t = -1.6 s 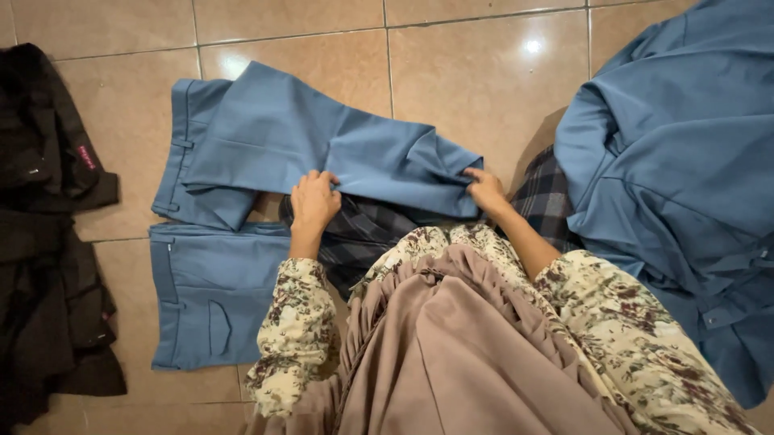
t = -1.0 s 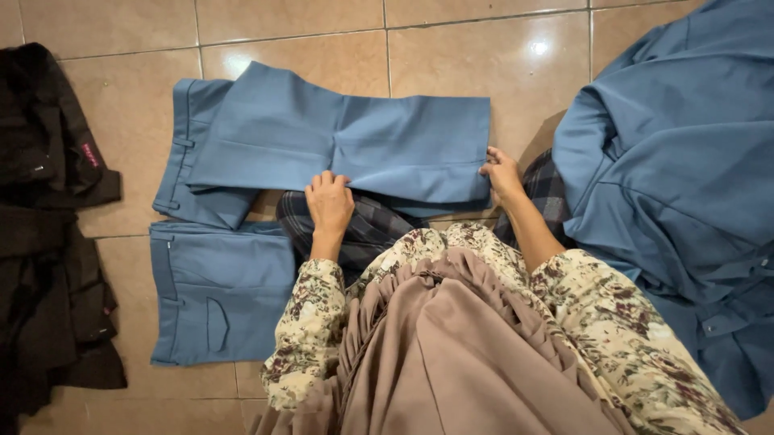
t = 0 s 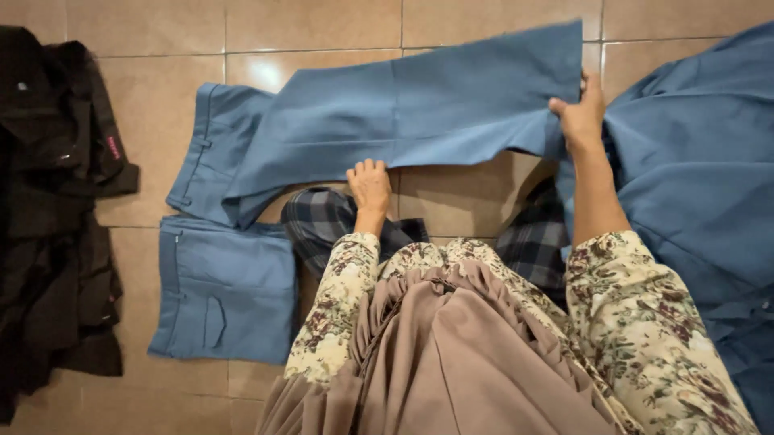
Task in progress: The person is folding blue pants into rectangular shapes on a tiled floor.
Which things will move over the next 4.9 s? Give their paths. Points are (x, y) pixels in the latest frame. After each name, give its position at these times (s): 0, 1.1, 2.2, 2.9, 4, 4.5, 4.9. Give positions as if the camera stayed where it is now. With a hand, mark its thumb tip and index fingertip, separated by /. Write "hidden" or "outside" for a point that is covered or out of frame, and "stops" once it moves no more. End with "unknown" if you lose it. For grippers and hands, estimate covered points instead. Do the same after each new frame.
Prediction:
blue pants: (351, 121) (365, 126) (382, 136) (356, 138) (356, 142) (344, 142) (342, 132)
left hand: (381, 172)/(380, 170) (436, 184)/(416, 139) (371, 178)/(363, 152) (294, 158)/(279, 144) (389, 186)/(393, 184) (381, 143)/(378, 143) (368, 148)/(363, 130)
right hand: (555, 109)/(574, 69) (631, 64)/(622, 38) (654, 158)/(648, 133) (632, 125)/(620, 113) (680, 166)/(677, 141) (447, 197)/(444, 148) (484, 117)/(476, 108)

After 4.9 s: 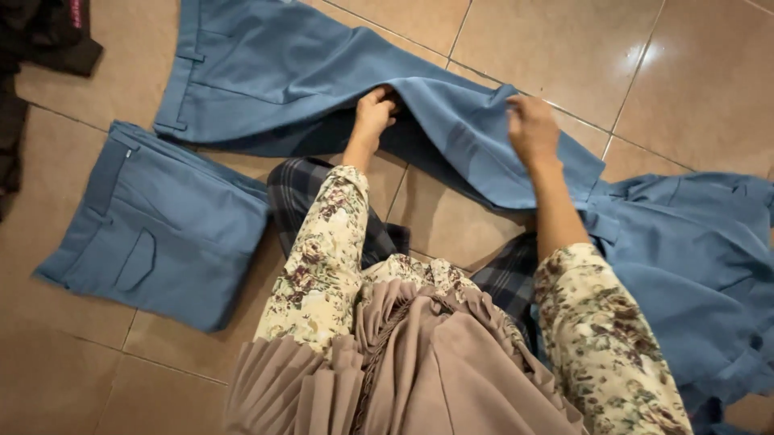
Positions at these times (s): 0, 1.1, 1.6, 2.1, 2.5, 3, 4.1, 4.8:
blue pants: (375, 79) (384, 90) (383, 98) (383, 101) (390, 87) (395, 96) (354, 101) (362, 102)
left hand: (394, 105)/(393, 87) (409, 74)/(416, 82) (413, 138)/(404, 147) (402, 141)/(401, 152) (405, 145)/(404, 131) (391, 132)/(392, 126) (270, 138)/(279, 141) (384, 167)/(384, 134)
right hand: (512, 114)/(509, 103) (661, 120)/(653, 115) (593, 187)/(595, 184) (590, 194)/(596, 187) (643, 195)/(647, 192) (643, 215)/(664, 224) (505, 188)/(493, 185) (518, 174)/(541, 154)

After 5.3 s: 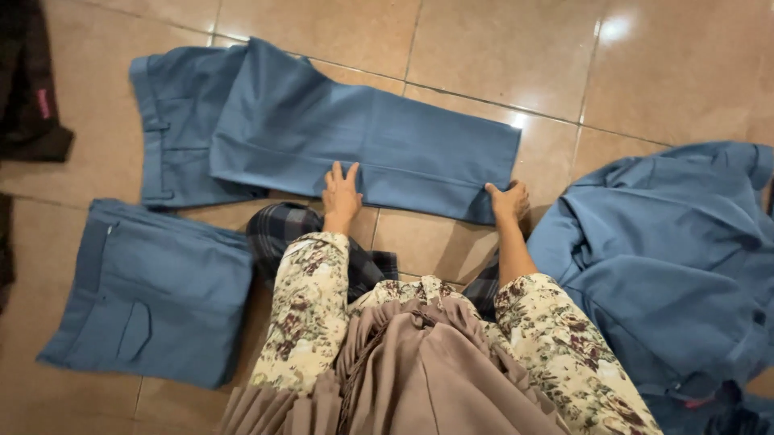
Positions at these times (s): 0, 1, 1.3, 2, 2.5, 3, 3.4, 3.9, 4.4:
blue pants: (324, 135) (370, 170) (347, 161) (334, 161) (447, 171) (424, 152) (418, 166) (409, 180) (363, 199)
left hand: (359, 198)/(355, 165) (475, 230)/(476, 203) (363, 180)/(376, 185) (350, 212)/(348, 182) (452, 236)/(458, 206) (338, 176)/(334, 179) (357, 193)/(340, 195) (371, 210)/(368, 201) (385, 189)/(375, 164)
right hand: (489, 183)/(511, 182) (593, 194)/(595, 173) (397, 196)/(408, 167) (475, 207)/(489, 200) (583, 194)/(588, 167) (370, 180)/(375, 152) (402, 244)/(420, 205) (451, 251)/(446, 215) (414, 255)/(412, 240)

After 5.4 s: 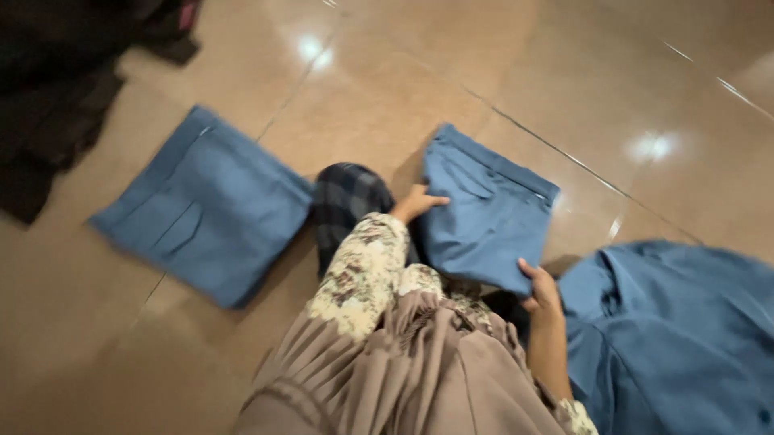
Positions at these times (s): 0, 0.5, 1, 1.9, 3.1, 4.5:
blue pants: (486, 211) (301, 180) (159, 233) (308, 234) stops
left hand: (449, 202)/(441, 196) (279, 137)/(271, 149) (219, 269)/(208, 280) (231, 168)/(198, 161) (575, 305)/(591, 286) (588, 283)/(578, 244)
right hand: (521, 255)/(523, 255) (422, 152)/(419, 147) (302, 198)/(294, 176) (285, 162)/(276, 133) (615, 359)/(642, 358) outside

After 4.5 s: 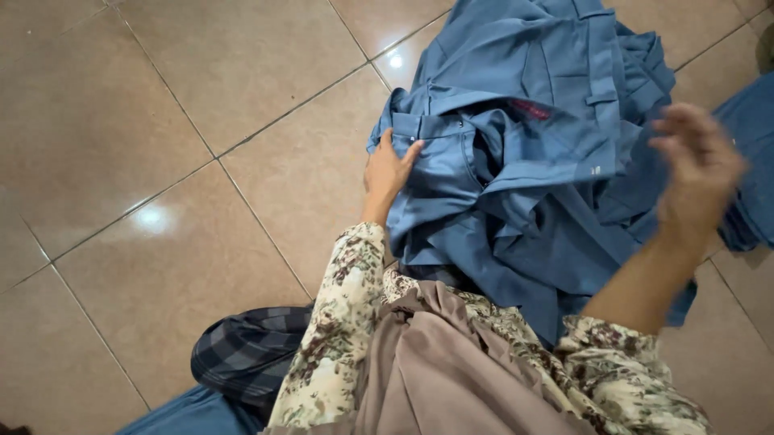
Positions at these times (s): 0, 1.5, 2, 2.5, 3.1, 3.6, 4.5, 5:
blue pants: (453, 199) (392, 173) (388, 188) (335, 237) (347, 247) (281, 208) (263, 263) (257, 282)
left hand: (420, 144)/(387, 131) (258, 174)/(262, 176) (246, 180)/(244, 187) (151, 289)/(169, 289) (147, 295)/(161, 301) (10, 310)/(38, 306) (157, 379)/(157, 377) (197, 321)/(212, 324)
right hand: (660, 135)/(680, 105) (257, 166)/(259, 164) (334, 230)/(303, 208) (325, 280)/(320, 280) (364, 283)/(357, 274) (334, 155)/(318, 150) (293, 268)/(283, 273) (329, 278)/(317, 269)

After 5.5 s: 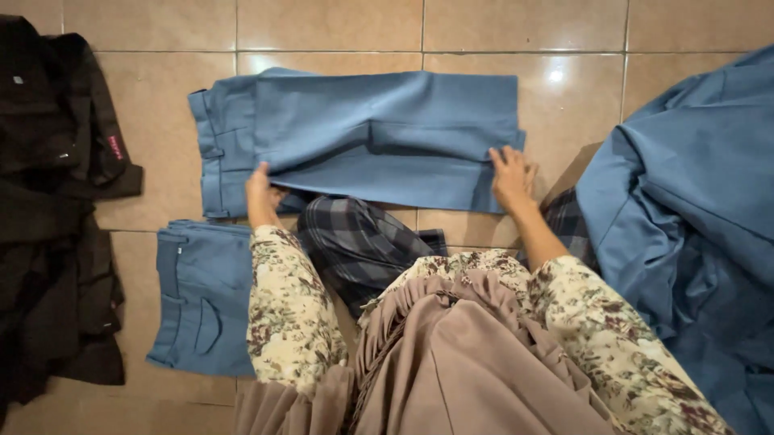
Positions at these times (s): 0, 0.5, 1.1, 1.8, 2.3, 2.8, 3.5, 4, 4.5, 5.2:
blue pants: (357, 139) (367, 136) (366, 131) (384, 102) (391, 95) (380, 113) (365, 131) (409, 112) (485, 139) (512, 156)
left hand: (262, 158)/(265, 170) (341, 163)/(337, 169) (319, 143)/(317, 148) (307, 51)/(290, 43) outside (325, 145)/(336, 142) (336, 158)/(338, 164) (425, 141)/(416, 121) (488, 197)/(504, 180) (493, 209)/(495, 204)
right hand: (498, 168)/(491, 149) (517, 143)/(538, 127) (531, 114)/(543, 110) (637, 67)/(649, 44) outside (534, 189)/(533, 178) (511, 174)/(538, 174) (623, 142)/(626, 140) outside outside

